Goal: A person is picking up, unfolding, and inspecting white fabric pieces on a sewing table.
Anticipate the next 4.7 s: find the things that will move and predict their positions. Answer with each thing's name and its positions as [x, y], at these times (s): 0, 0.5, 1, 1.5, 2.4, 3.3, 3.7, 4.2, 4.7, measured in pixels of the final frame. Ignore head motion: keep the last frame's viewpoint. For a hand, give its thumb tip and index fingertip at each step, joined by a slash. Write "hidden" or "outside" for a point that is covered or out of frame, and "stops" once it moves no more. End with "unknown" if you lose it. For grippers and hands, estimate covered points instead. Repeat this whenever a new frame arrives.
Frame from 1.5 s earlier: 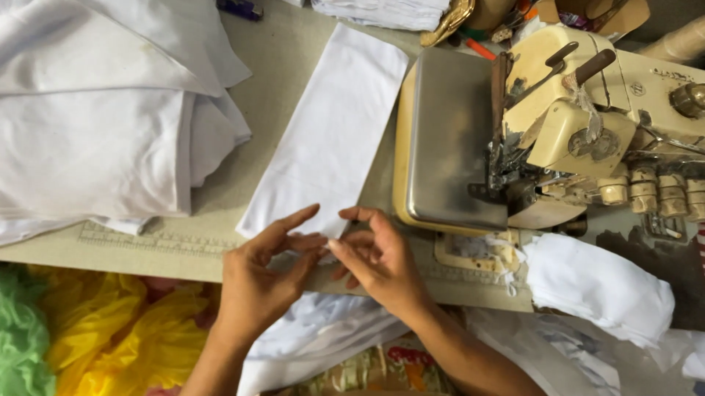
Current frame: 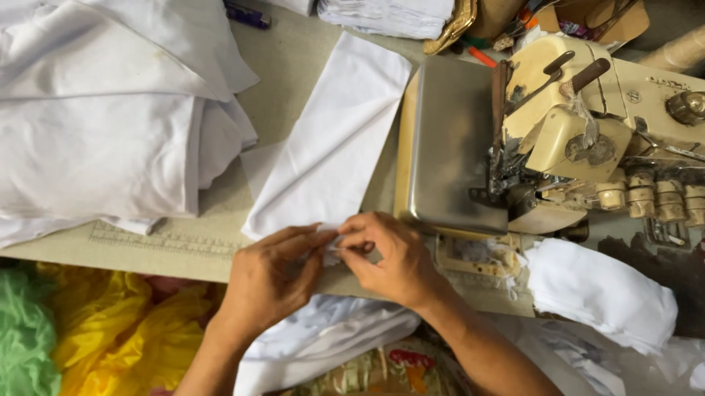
white fabric piece: [333, 143] [335, 140] [328, 137] [335, 166] [358, 169] [464, 304] [460, 297] [424, 59] [379, 319]
left hand: [320, 255]/[333, 232] [292, 210]/[296, 179] [283, 210]/[250, 187] [277, 225]/[277, 201] [336, 229]/[324, 223] [332, 301]/[312, 239] [339, 299]/[321, 229] unknown
right hand: [339, 250]/[344, 235] [334, 246]/[329, 235] [308, 188]/[295, 168] [410, 174]/[404, 164] [430, 128]/[422, 112] [626, 259]/[621, 239] [597, 249]/[580, 232] outside outside/[693, 237]

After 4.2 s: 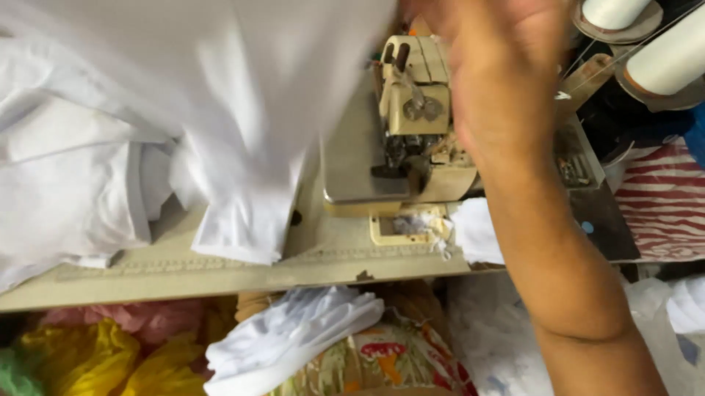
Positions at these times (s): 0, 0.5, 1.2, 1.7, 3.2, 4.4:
white fabric piece: [237, 72] [277, 268] [316, 262] [313, 221] [276, 155] [385, 289]
right hand: outside [462, 160]/[448, 146] [425, 194]/[420, 188] [409, 166]/[407, 164] [362, 177]/[344, 150] [582, 300]/[555, 276]

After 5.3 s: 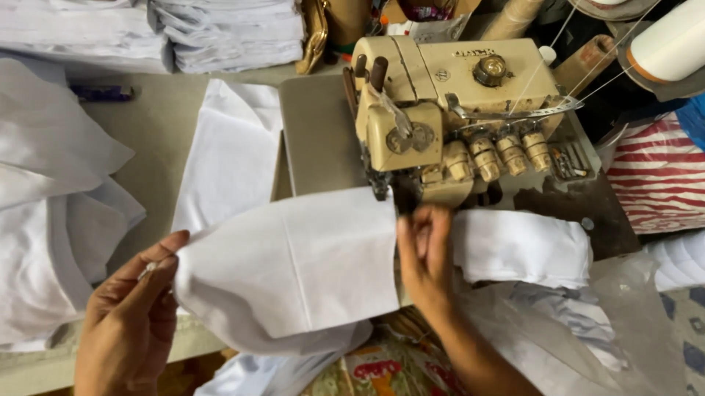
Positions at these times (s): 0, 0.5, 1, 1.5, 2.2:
white fabric piece: [292, 267] [287, 243] [263, 196] [310, 344] [371, 300]
left hand: [168, 262]/[177, 238] [152, 195]/[165, 169] [106, 178]/[113, 147] outside/[168, 382] [290, 333]/[291, 332]
right hand: [392, 245]/[404, 238] [372, 302]/[368, 297] [353, 226]/[334, 183] [439, 232]/[438, 239] [446, 216]/[449, 211]

